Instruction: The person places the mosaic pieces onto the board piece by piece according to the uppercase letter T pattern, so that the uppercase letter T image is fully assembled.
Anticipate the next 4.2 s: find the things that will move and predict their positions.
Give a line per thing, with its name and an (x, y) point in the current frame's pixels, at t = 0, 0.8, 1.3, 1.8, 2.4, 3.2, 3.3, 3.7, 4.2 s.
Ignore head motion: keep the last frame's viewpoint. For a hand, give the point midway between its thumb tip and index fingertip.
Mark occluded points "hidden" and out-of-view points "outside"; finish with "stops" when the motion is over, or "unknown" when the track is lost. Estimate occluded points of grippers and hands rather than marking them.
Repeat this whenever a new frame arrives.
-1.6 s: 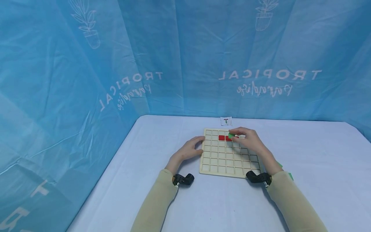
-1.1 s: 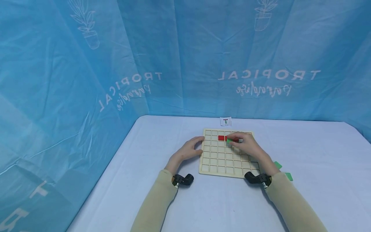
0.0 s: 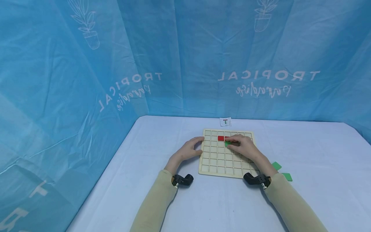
right hand: (222, 143) (228, 130) (248, 133) (273, 143) (273, 155) (270, 162) stops

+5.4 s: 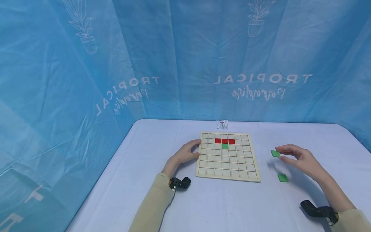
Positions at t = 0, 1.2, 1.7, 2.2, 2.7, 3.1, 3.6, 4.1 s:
green square tile: (275, 153) (234, 139) (229, 137) (228, 139) (226, 146) (226, 149) stops
right hand: (271, 153) (232, 139) (226, 136) (225, 139) (223, 144) (223, 149) stops

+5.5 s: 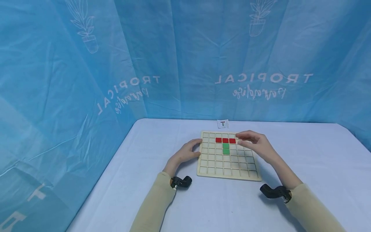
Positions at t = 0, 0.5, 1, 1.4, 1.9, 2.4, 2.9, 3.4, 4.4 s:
green square tile: (284, 177) (284, 177) (284, 177) (284, 177) (284, 177) (283, 177) (284, 176) (285, 166) (243, 146)
right hand: (233, 138) (257, 144) (276, 155) (281, 163) (277, 172) (276, 176) (278, 175) (279, 165) (239, 145)

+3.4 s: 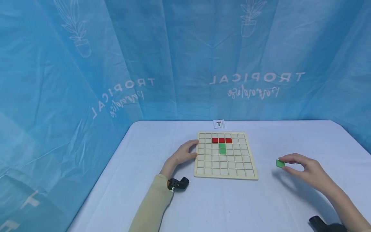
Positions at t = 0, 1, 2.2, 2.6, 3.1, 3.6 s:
green square tile: (280, 164) (239, 146) (222, 149) (223, 152) (223, 156) hidden
right hand: (274, 163) (235, 145) (218, 149) (217, 152) (218, 155) unknown

